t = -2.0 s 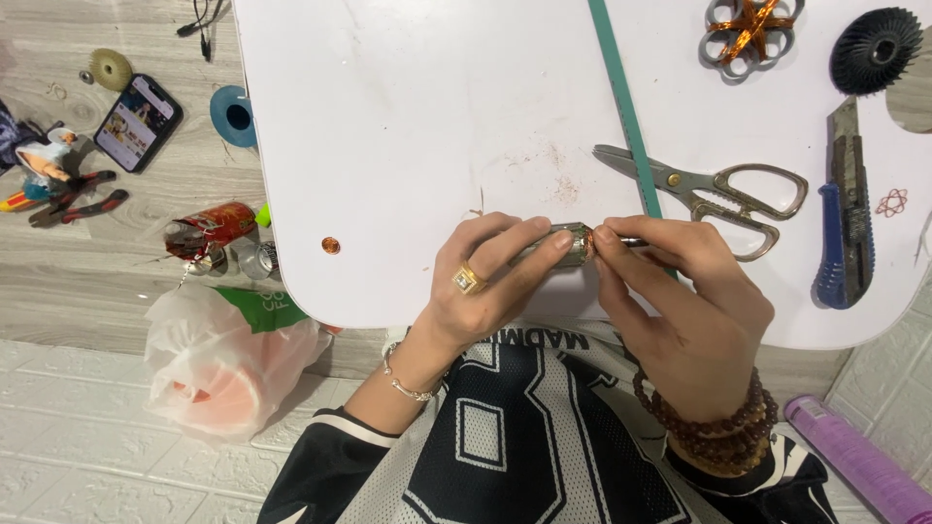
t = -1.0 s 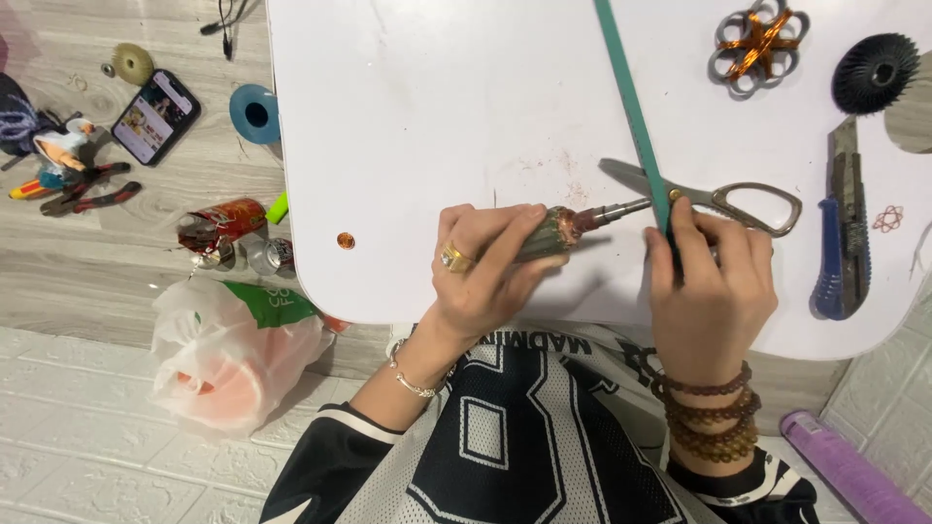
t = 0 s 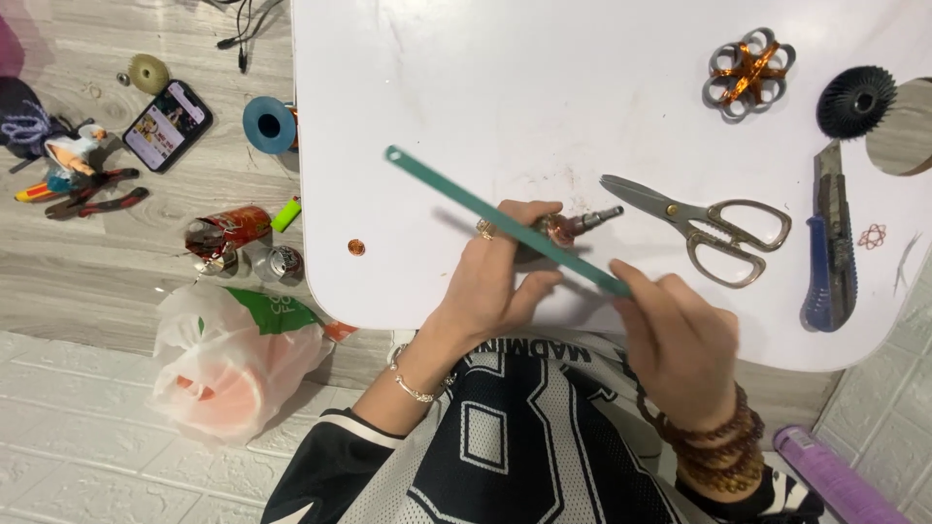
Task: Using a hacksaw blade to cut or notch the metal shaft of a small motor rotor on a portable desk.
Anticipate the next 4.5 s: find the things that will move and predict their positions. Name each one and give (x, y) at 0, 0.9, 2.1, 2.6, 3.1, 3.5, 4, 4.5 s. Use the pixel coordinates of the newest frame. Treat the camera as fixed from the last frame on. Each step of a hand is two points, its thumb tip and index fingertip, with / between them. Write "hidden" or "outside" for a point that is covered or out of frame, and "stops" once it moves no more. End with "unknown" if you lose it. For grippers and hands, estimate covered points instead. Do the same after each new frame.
metal motor rotor with shaft: (555, 230) (555, 238) (563, 242) stops
green hacksaw blade: (513, 227) (494, 219) (500, 219) (502, 228) (499, 233) (499, 239) (496, 236) (500, 223)
left hand: (570, 270)/(558, 199) (579, 278)/(562, 212) (583, 274)/(570, 220) (588, 282)/(577, 215) stops
right hand: (624, 290)/(616, 263) (605, 285)/(597, 254) (609, 279)/(604, 255) (612, 285)/(600, 264) stops

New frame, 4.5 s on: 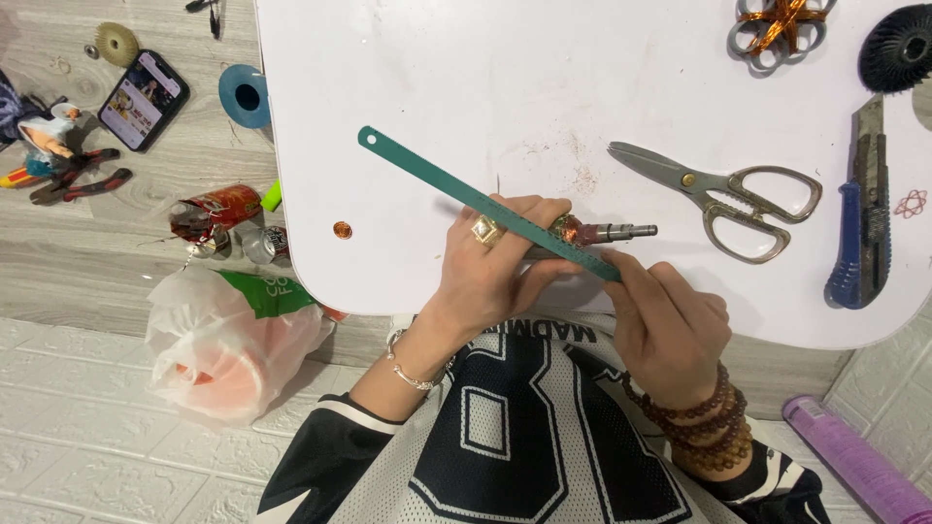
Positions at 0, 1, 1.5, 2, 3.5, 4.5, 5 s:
green hacksaw blade: (492, 208) (497, 220) (492, 223) (499, 224) (506, 194) (498, 207) (506, 200)

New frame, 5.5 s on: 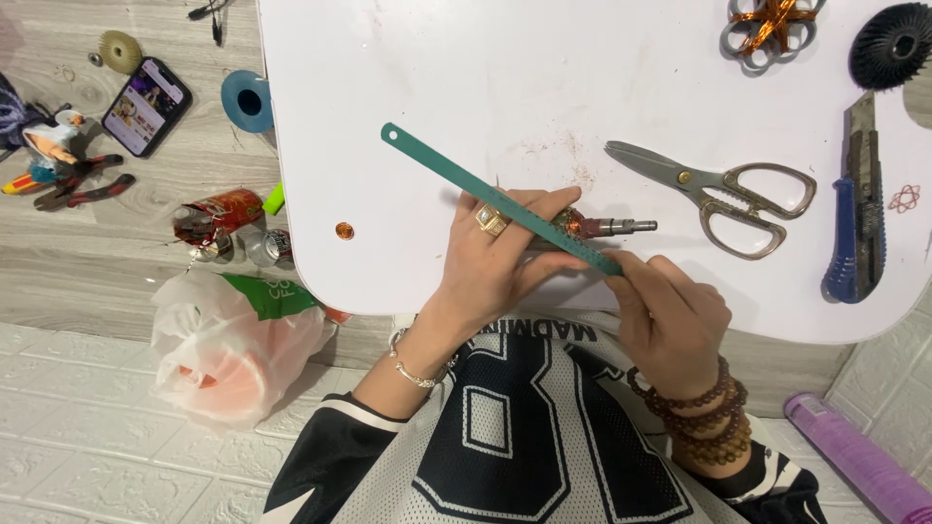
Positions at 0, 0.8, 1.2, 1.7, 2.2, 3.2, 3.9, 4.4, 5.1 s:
metal motor rotor with shaft: (571, 226) (575, 224) (568, 218) (578, 225) (584, 232) stops
green hacksaw blade: (505, 204) (514, 196) (695, 132) (702, 103) stops
left hand: (595, 267)/(586, 190) (594, 264)/(585, 196) (595, 250)/(570, 175) (601, 253)/(577, 187) (594, 252)/(588, 197) stops
right hand: (613, 265)/(607, 251) (616, 262)/(610, 250) (694, 267)/(701, 250) (669, 255)/(680, 244) (604, 231)/(603, 237) (601, 239)/(604, 240) (620, 240)/(607, 243) (617, 239)/(607, 241) (611, 241)/(613, 249)

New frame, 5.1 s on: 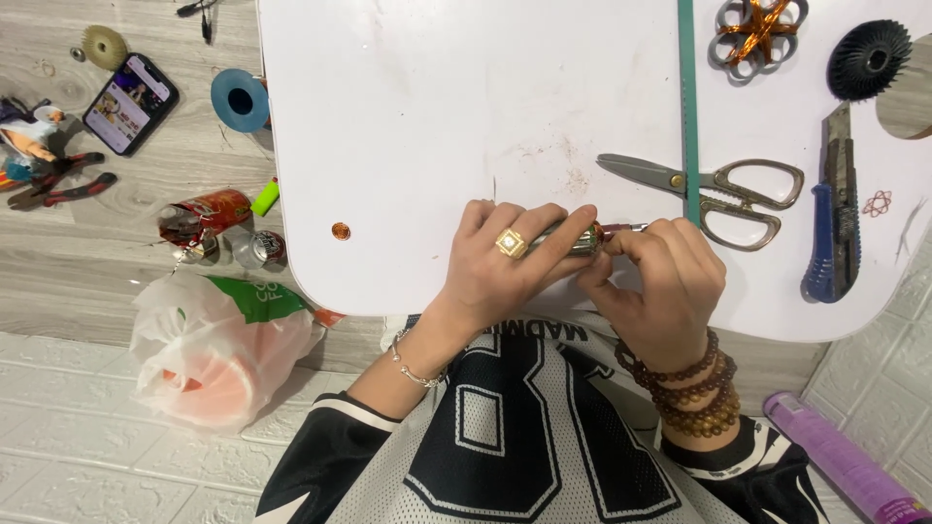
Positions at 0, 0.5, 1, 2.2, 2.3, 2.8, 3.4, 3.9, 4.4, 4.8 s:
metal motor rotor with shaft: (587, 239) (591, 239) (587, 242) (606, 259) (607, 245) (680, 240) (697, 278) (672, 321) (742, 299) (681, 271)
left hand: (593, 254)/(594, 205) (596, 250)/(599, 206) (594, 252)/(598, 210) (601, 257)/(608, 225) (604, 259)/(618, 210) (674, 273)/(648, 193) (695, 318)/(647, 251) (671, 353)/(623, 286) (727, 338)/(738, 255) (679, 309)/(709, 252)
right hand: (607, 246)/(610, 253) (611, 244)/(617, 252) (615, 246)/(612, 239) (707, 236)/(710, 233) (767, 233)/(775, 221) (729, 249)/(743, 201) (710, 294)/(760, 290) (918, 191)/outside (864, 355)/(790, 263) (717, 328)/(712, 292)

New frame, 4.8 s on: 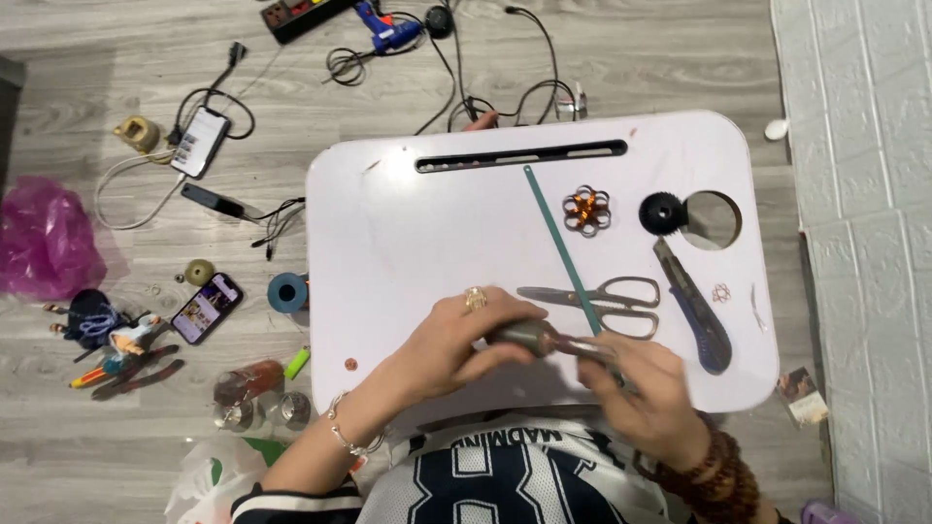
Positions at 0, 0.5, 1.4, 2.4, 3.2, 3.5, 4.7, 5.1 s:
metal motor rotor with shaft: (536, 338) (499, 324) (511, 362) (505, 389) (505, 380) (508, 380) (496, 363) (498, 361)
blue utility knife: (693, 306) (693, 306) (693, 306) (642, 411) (617, 403) (613, 402) (585, 397) (625, 349)
left hand: (529, 357)/(543, 322) (505, 342)/(505, 311) (502, 371)/(510, 339) (499, 395)/(504, 357) (517, 392)/(498, 348) (519, 389)/(500, 348) (525, 384)/(479, 348) (526, 391)/(485, 338)
right hand: (574, 373)/(566, 350) (651, 334)/(656, 320) (636, 328)/(653, 302) (666, 438)/(651, 379) (638, 446)/(625, 386) (637, 437)/(619, 380) (609, 418)/(615, 382) (632, 358)/(641, 329)

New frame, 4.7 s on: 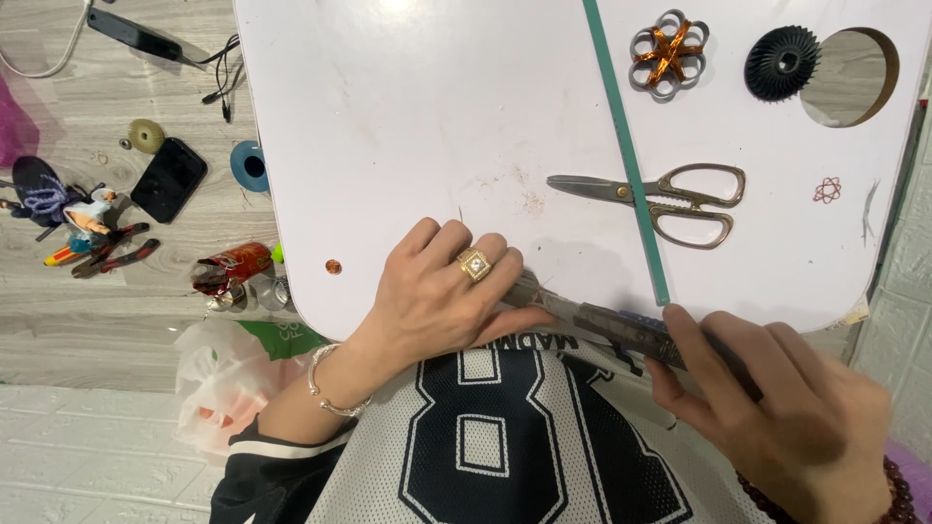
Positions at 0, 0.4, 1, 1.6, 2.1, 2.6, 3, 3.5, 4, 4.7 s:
metal motor rotor with shaft: (523, 291) (526, 287) (520, 277) (518, 273) (525, 274) (531, 272) (525, 268) (524, 266) (483, 199) (481, 187)
green hacksaw blade: (625, 138) (625, 138) (625, 138) (625, 138) (625, 138) (625, 138) (625, 138) (625, 138) (637, 167) (526, 181)
blue utility knife: (641, 333) (707, 270) (774, 222) stops
left hand: (562, 322)/(501, 268) (562, 330)/(510, 255) (544, 320)/(514, 247) (537, 308)/(507, 245) (541, 297)/(515, 242) (543, 294)/(517, 241) (539, 296)/(519, 240) (532, 298)/(526, 241) (511, 229)/(498, 185) (481, 203)/(471, 163)
right hand: (670, 361)/(689, 319) (715, 283)/(740, 246) (673, 257)/(682, 225) (537, 268)/(549, 284) (545, 271)/(547, 285) (554, 266)/(553, 280) (588, 258)/(587, 271) (803, 226)/(806, 227) (678, 259)/(681, 233) (579, 283)/(571, 229)

